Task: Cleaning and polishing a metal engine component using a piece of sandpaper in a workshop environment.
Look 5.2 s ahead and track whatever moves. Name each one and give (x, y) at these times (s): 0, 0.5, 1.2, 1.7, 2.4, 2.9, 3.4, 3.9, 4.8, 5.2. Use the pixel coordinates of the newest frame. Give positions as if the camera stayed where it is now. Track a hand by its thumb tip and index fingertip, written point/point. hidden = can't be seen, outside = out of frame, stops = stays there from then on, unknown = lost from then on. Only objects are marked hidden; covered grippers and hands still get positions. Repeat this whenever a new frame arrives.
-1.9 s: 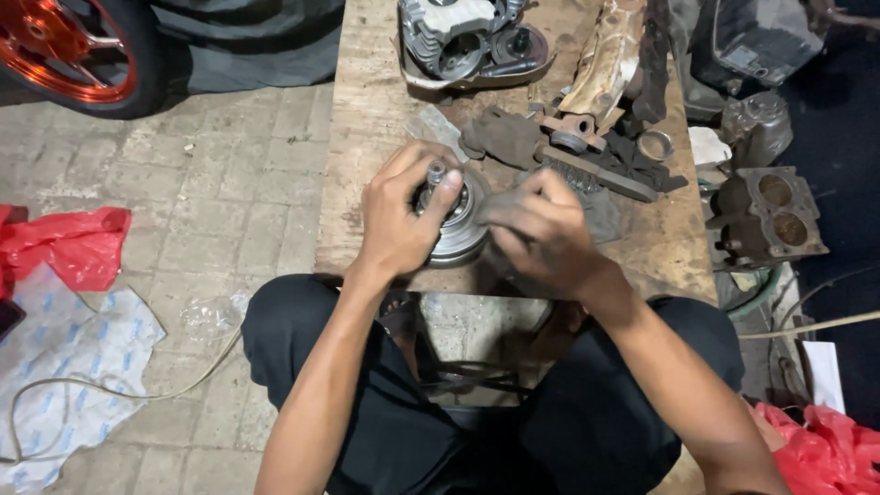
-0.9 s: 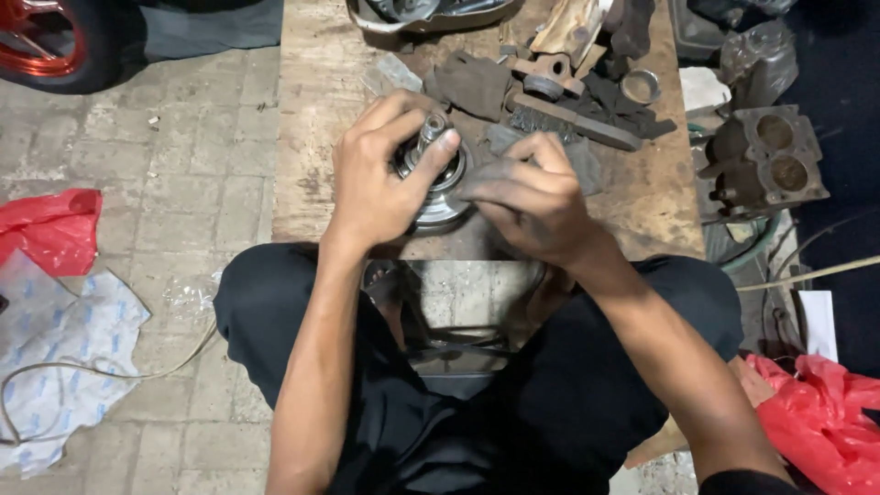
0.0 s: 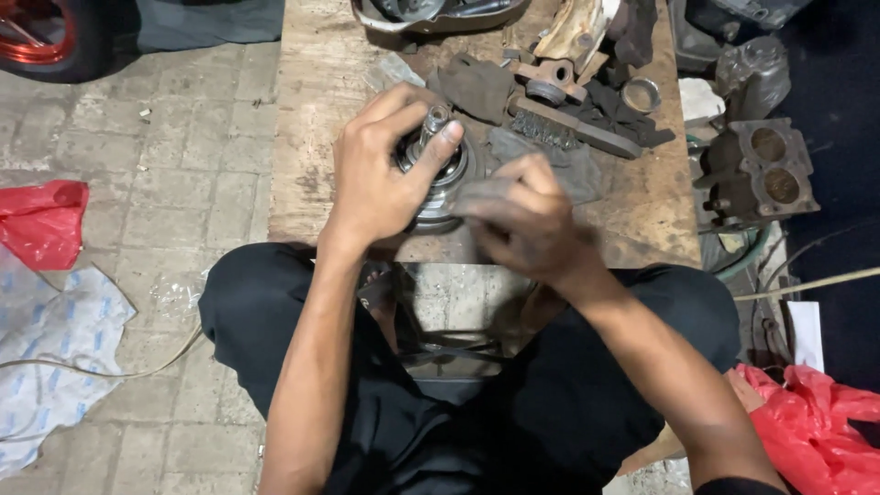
steel crankshaft with bearing and connecting rod: (436, 169) (437, 175) (435, 174) (439, 176) (428, 178) (430, 185) (432, 185) (429, 190) (431, 196) (436, 198)
small piece of gray sandpaper: (457, 203) (481, 178) (472, 181) (453, 215) (462, 201) (467, 189) (459, 213) (476, 182) (469, 204) (479, 192)
left hand: (460, 131)/(443, 132) (457, 137)/(444, 136) (452, 134)/(439, 132) (455, 135)/(444, 137) (448, 142)/(432, 142) (451, 147)/(429, 156) (453, 148)/(434, 160) (448, 157)/(432, 170) (449, 159)/(439, 163) (455, 161)/(445, 165)
right hand: (464, 213)/(456, 211) (492, 190)/(482, 181) (482, 191)/(475, 182) (457, 222)/(445, 221) (459, 213)/(457, 211) (479, 198)/(463, 201) (464, 230)/(459, 220) (475, 198)/(469, 192) (474, 220)/(476, 216) (486, 202)/(476, 199)

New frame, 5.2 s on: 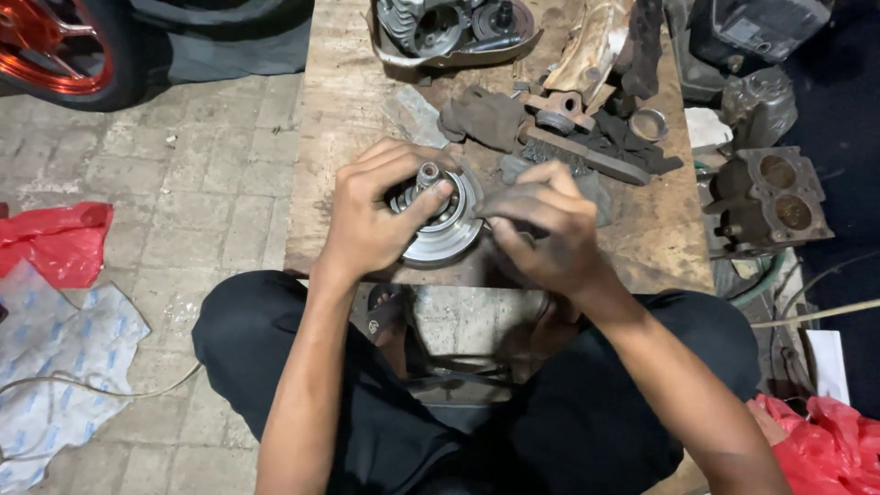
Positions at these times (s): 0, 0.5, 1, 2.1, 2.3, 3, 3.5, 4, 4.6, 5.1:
small piece of gray sandpaper: (480, 209) (464, 248) (486, 222) (466, 235) (472, 227) (461, 252) (487, 209) (485, 223) (484, 227) (480, 229)
left hand: (455, 179)/(446, 182) (459, 188)/(453, 191) (468, 193)/(462, 193) (453, 203)/(455, 181) (452, 193)/(459, 180) (454, 195)/(459, 186) (460, 194)/(464, 185) (459, 195)/(465, 184) (454, 203)/(466, 191) (452, 194)/(463, 184)
right hand: (488, 219)/(478, 215) (472, 259)/(474, 260) (490, 239)/(487, 237) (476, 247)/(462, 242) (479, 237)/(465, 237) (464, 265)/(460, 262) (486, 227)/(504, 215) (485, 238)/(483, 231) (483, 248)/(479, 241) (482, 249)/(480, 243)

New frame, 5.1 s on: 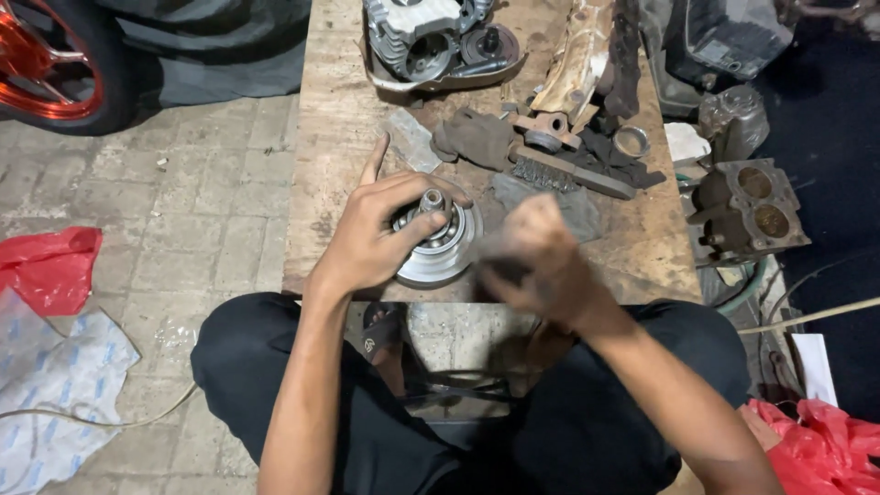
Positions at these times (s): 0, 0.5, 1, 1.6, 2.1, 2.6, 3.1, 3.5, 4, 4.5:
small piece of gray sandpaper: (474, 247) (484, 231) (460, 259) (467, 245) (468, 242) (459, 260) (478, 232) (478, 231) (461, 261) (479, 227)
left hand: (449, 215)/(459, 206) (456, 218)/(446, 209) (451, 207)/(442, 199) (443, 202)/(441, 204) (442, 207)/(439, 208) (442, 213)/(440, 211) (442, 212)/(442, 210) (441, 209)/(439, 211) (442, 216)/(440, 217) (441, 206)/(440, 208)
right hand: (477, 267)/(475, 261) (484, 242)/(490, 242) (463, 274)/(468, 269) (465, 259)/(476, 251) (463, 257)/(471, 254) (459, 266)/(467, 265) (474, 240)/(487, 240) (476, 240)/(488, 237) (459, 268)/(459, 265) (474, 238)/(487, 239)

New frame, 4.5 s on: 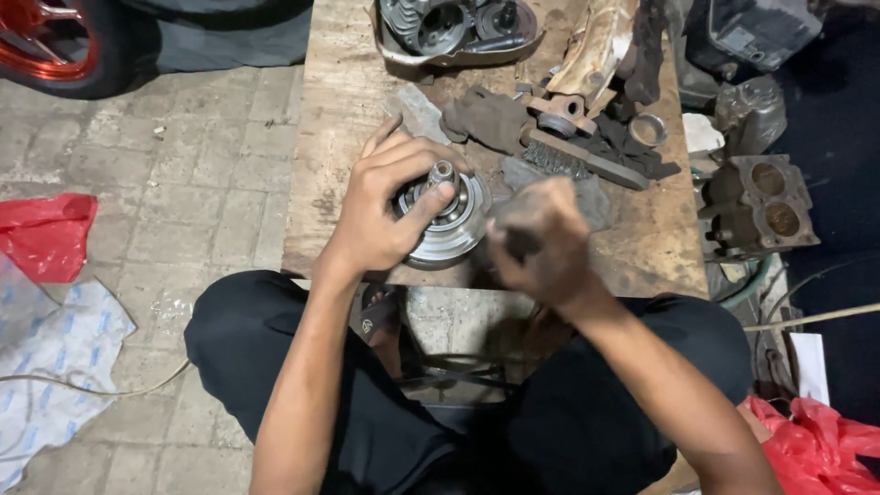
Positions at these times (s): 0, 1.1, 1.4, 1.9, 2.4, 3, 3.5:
small piece of gray sandpaper: (494, 212) (465, 249) (469, 249) (493, 218) (463, 242) (477, 227) (489, 209)
left hand: (459, 187)/(455, 190) (469, 207)/(455, 196) (470, 209)/(460, 190) (476, 193)/(463, 188) (456, 176)/(452, 176) (460, 168)/(453, 165) (459, 175)/(453, 171)
right hand: (487, 223)/(501, 225) (465, 263)/(476, 261) (474, 262)/(472, 268) (490, 229)/(493, 226) (466, 256)/(468, 259) (466, 245)/(474, 242) (483, 216)/(492, 214)

